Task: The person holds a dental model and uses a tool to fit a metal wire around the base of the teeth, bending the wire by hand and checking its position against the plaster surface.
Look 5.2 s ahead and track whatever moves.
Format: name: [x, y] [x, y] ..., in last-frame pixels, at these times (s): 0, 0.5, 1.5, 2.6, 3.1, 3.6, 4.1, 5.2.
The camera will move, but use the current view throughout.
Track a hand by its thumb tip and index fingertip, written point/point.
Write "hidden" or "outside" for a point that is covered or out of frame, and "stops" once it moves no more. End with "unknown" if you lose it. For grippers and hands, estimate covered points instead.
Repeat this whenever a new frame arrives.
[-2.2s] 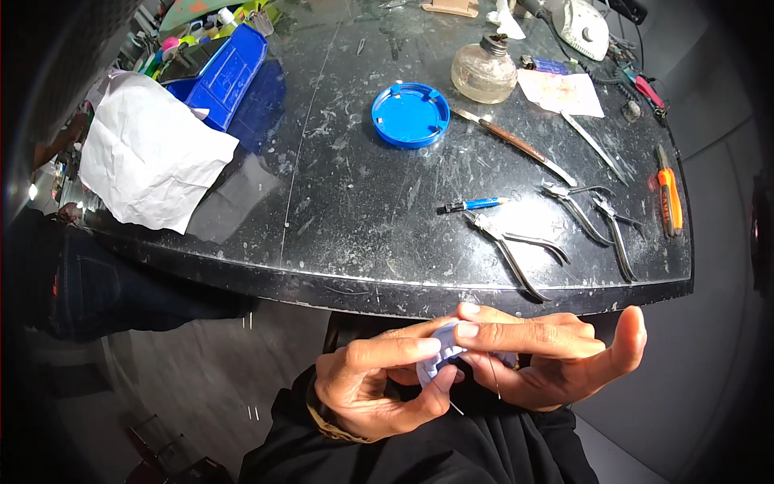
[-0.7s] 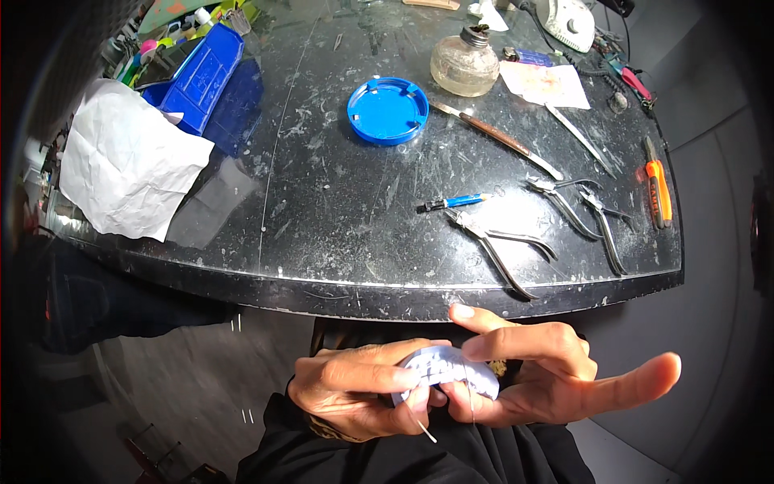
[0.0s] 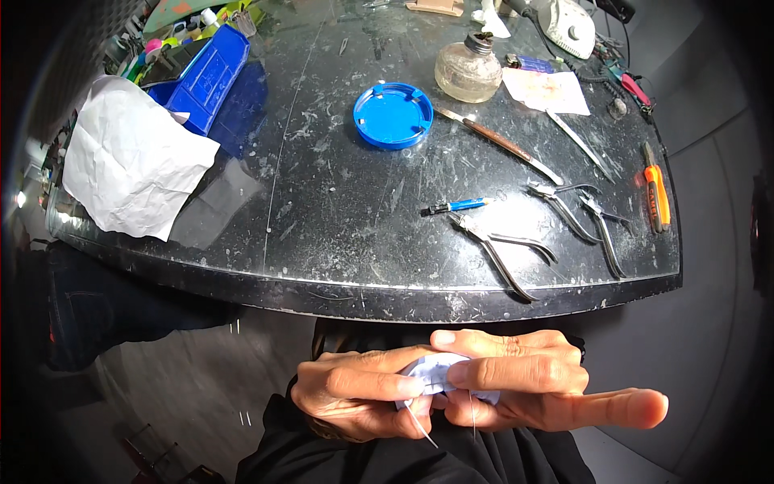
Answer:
pale blue dental model: [438, 370] [433, 346] [309, 225] stops
bent metal wire: [438, 390] [424, 365] [431, 330] [454, 369] [429, 367] [424, 421] [432, 417] [464, 432]
steel pointed pliers: [602, 223] [602, 223] [602, 223] [602, 223] [602, 223] [602, 223] [602, 223] [519, 423]
left hand: [434, 411]/[410, 379] [434, 379]/[400, 337] [410, 350]/[391, 321] [429, 362]/[426, 343] [410, 375]/[411, 361] [422, 395]/[425, 381] [412, 419]/[421, 408] [426, 436]/[453, 424]
right hand: [434, 392]/[510, 330] [460, 386]/[452, 372] [438, 360]/[442, 370] [454, 357]/[447, 349] [455, 378]/[435, 369] [442, 389]/[445, 401] [570, 267]/[579, 264] [498, 431]/[502, 402]

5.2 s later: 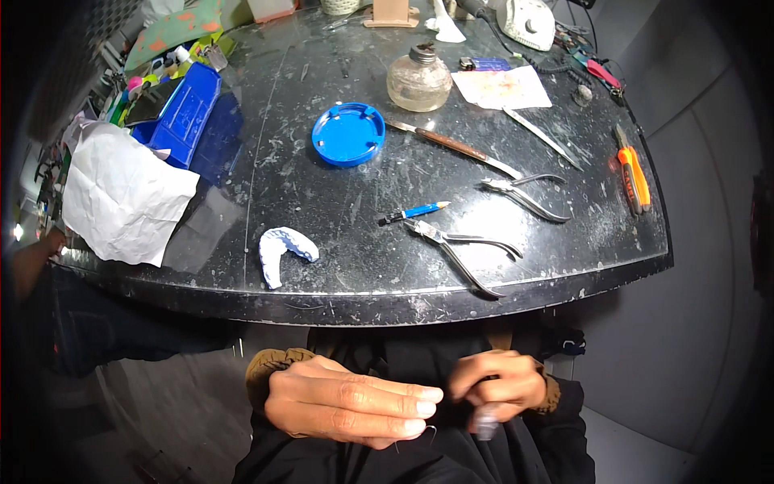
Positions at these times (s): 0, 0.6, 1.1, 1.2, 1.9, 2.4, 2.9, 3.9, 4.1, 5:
bent metal wire: [429, 428] [442, 445] [431, 373] [433, 371] [432, 369] [430, 356] [425, 400] [412, 355] [411, 350] [451, 360]
steel pointed pliers: [486, 420] [451, 425] [452, 396] [449, 395] [444, 393] [443, 381] [543, 320] [534, 217] stops
large steel pliers: [445, 242] [445, 242] [445, 242] [445, 242] [445, 242] [445, 242] [445, 242] [457, 241] [477, 236] [439, 384]
left hand: [395, 432]/[414, 419] [403, 436]/[425, 427] [418, 445]/[403, 412] [434, 433]/[411, 412] [424, 417]/[423, 411] [422, 397]/[417, 394] [378, 409]/[368, 396] [394, 369]/[393, 357] [386, 366]/[386, 359] [396, 395]/[405, 390]
right hand: [478, 429]/[482, 400] [445, 436]/[438, 414] [436, 409]/[454, 375] [432, 402]/[459, 368] [418, 397]/[456, 364] [422, 381]/[456, 359] [512, 334]/[540, 316] [468, 270]/[484, 255] [496, 251]/[505, 243] [438, 394]/[447, 369]

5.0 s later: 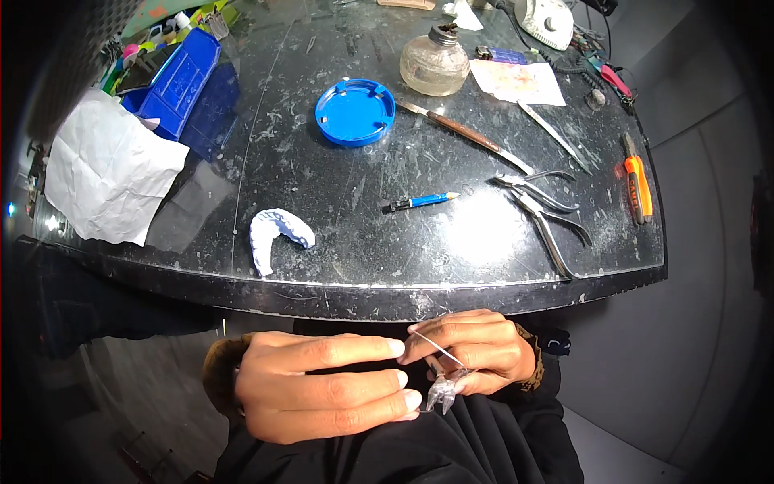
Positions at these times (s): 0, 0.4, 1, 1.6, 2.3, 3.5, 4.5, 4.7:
bent metal wire: [457, 364] [454, 368] [469, 373] [466, 385] [470, 390] [470, 396] [432, 379] [439, 379]
large steel pliers: [443, 387] [443, 390] [452, 396] [442, 410] [445, 413] [474, 410] [475, 258] [438, 261]
left hand: [397, 399]/[409, 395] [405, 403]/[414, 397] [423, 418]/[429, 407] [406, 420]/[416, 410] [406, 400]/[420, 407] [410, 432]/[425, 410] [395, 363]/[422, 367] [389, 360]/[423, 365]
right hand: [437, 395]/[446, 369] [437, 402]/[452, 375] [437, 403]/[447, 375] [437, 410]/[444, 383] [441, 411]/[454, 381] [471, 420]/[471, 401] [488, 281]/[499, 268] [461, 287]/[464, 265]

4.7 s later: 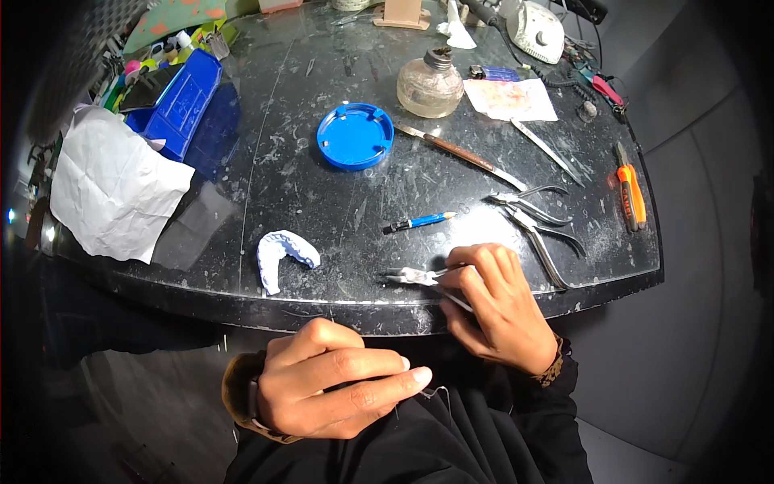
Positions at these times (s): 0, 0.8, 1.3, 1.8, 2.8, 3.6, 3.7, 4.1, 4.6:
bent metal wire: [437, 390] [432, 376] [471, 435] [477, 449] [480, 451] [477, 443] stops
small steel pliers: [520, 200] [521, 195] [485, 408] [490, 424] [494, 426] [490, 414] stops
left hand: [390, 373]/[422, 377] [408, 384]/[413, 375] [435, 422]/[447, 424] [446, 435]/[462, 433] [459, 437]/[477, 434] [450, 436]/[465, 430] [443, 431]/[468, 428] [451, 434]/[465, 429] [451, 426]/[470, 428]
right hand: [456, 302]/[458, 281] [542, 208]/[546, 197] [492, 419]/[483, 404] [497, 428]/[483, 415] [498, 431]/[485, 414] [496, 419]/[480, 399] [496, 420]/[480, 398] [493, 420]/[483, 395] [491, 416]/[488, 384]

